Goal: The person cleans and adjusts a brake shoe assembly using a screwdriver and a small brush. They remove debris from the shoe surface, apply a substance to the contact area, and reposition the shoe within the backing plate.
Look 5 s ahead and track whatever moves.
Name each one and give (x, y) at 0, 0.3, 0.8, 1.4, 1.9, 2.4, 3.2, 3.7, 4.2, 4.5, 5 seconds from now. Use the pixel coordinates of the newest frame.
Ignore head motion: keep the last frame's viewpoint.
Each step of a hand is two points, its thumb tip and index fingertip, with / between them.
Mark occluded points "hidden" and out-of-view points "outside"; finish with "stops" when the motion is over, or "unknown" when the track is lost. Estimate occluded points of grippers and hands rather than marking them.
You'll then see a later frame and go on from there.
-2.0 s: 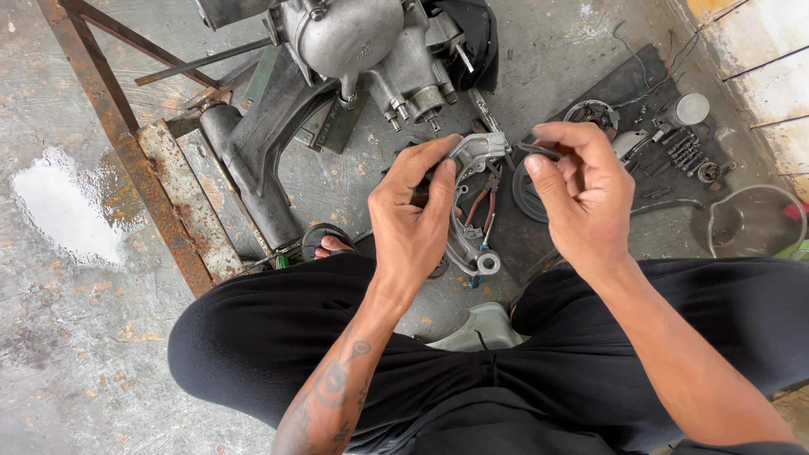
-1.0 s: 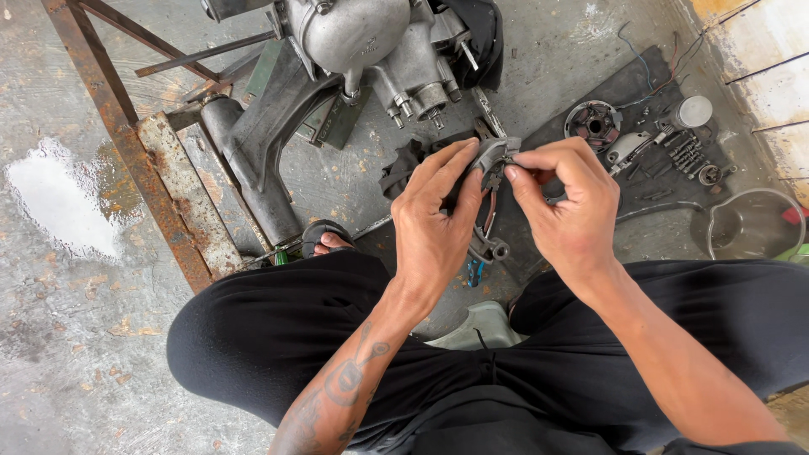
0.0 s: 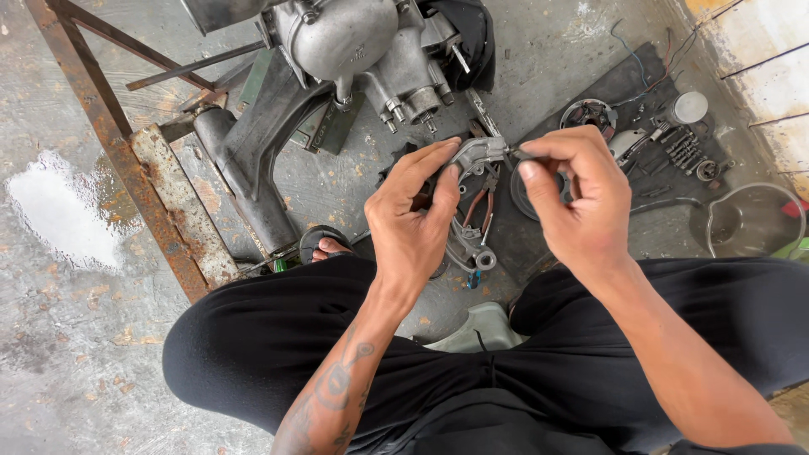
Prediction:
curved aluminium brake shoe: (465, 164) (482, 171) (470, 172) (452, 180) (453, 178) (478, 170) (468, 170) (476, 172) stops
small flat dark metal piece: (526, 155) (501, 169) (518, 161) (523, 158) (547, 151) (580, 133) (520, 172) (520, 174) (535, 156) (552, 150) (514, 168)
left hand: (451, 167)/(453, 142) (470, 180)/(474, 158) (457, 165)/(462, 143) (438, 158)/(444, 135) (423, 167)/(391, 138) (439, 168)/(423, 104) (452, 159)/(479, 131) (460, 164)/(489, 141) (466, 168)/(488, 141) (493, 183)/(493, 140) (490, 185)/(488, 139)
right hand: (531, 158)/(530, 146) (502, 165)/(499, 159) (528, 157)/(520, 150) (534, 158)/(527, 151) (551, 155)/(553, 145) (578, 136)/(581, 129) (514, 179)/(520, 164) (511, 182)/(519, 163) (539, 159)/(529, 134) (543, 158)/(550, 139) (520, 172)/(530, 162)

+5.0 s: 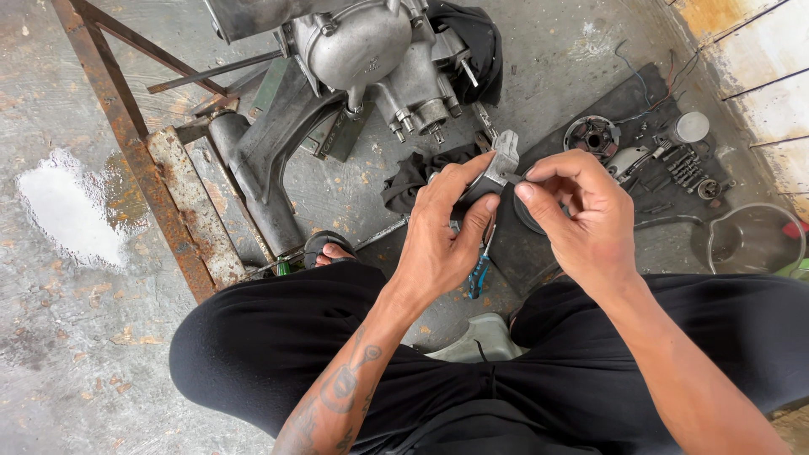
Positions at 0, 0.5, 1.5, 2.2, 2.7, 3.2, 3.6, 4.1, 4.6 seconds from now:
small flat dark metal piece: (518, 181) (505, 184) (512, 182) (508, 184) (511, 193) (538, 182) (528, 186) (515, 184) (510, 184)
left hand: (495, 197)/(494, 152) (495, 199)/(492, 156) (487, 194)/(490, 162) (495, 198)/(497, 167) (474, 184)/(476, 156) (473, 188)/(484, 162) (454, 185)/(461, 189) (463, 193)/(478, 161) (480, 191)/(488, 160)
right hand: (523, 186)/(533, 176) (510, 189)/(515, 180) (515, 187)/(516, 175) (512, 184)/(514, 178) (510, 196)/(513, 191) (545, 184)/(550, 180) (534, 189)/(540, 187) (520, 188)/(524, 178) (515, 188)/(517, 180)

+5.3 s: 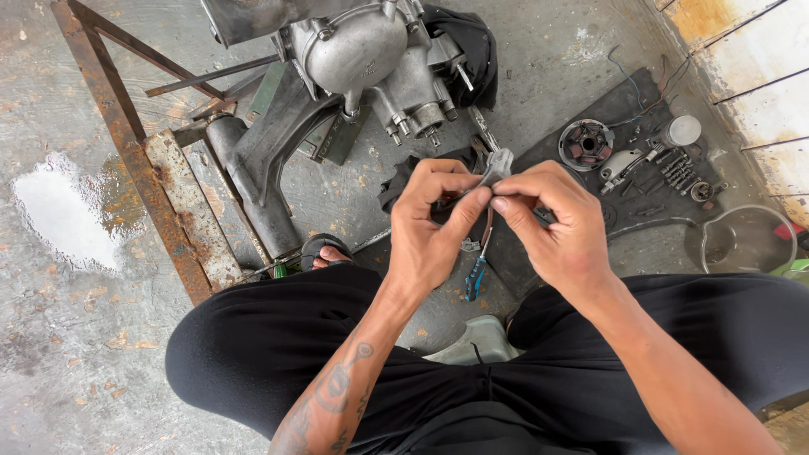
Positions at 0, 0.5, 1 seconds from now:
right hand: (497, 196)/(497, 186) (498, 197)/(499, 209) (499, 200)/(504, 218)

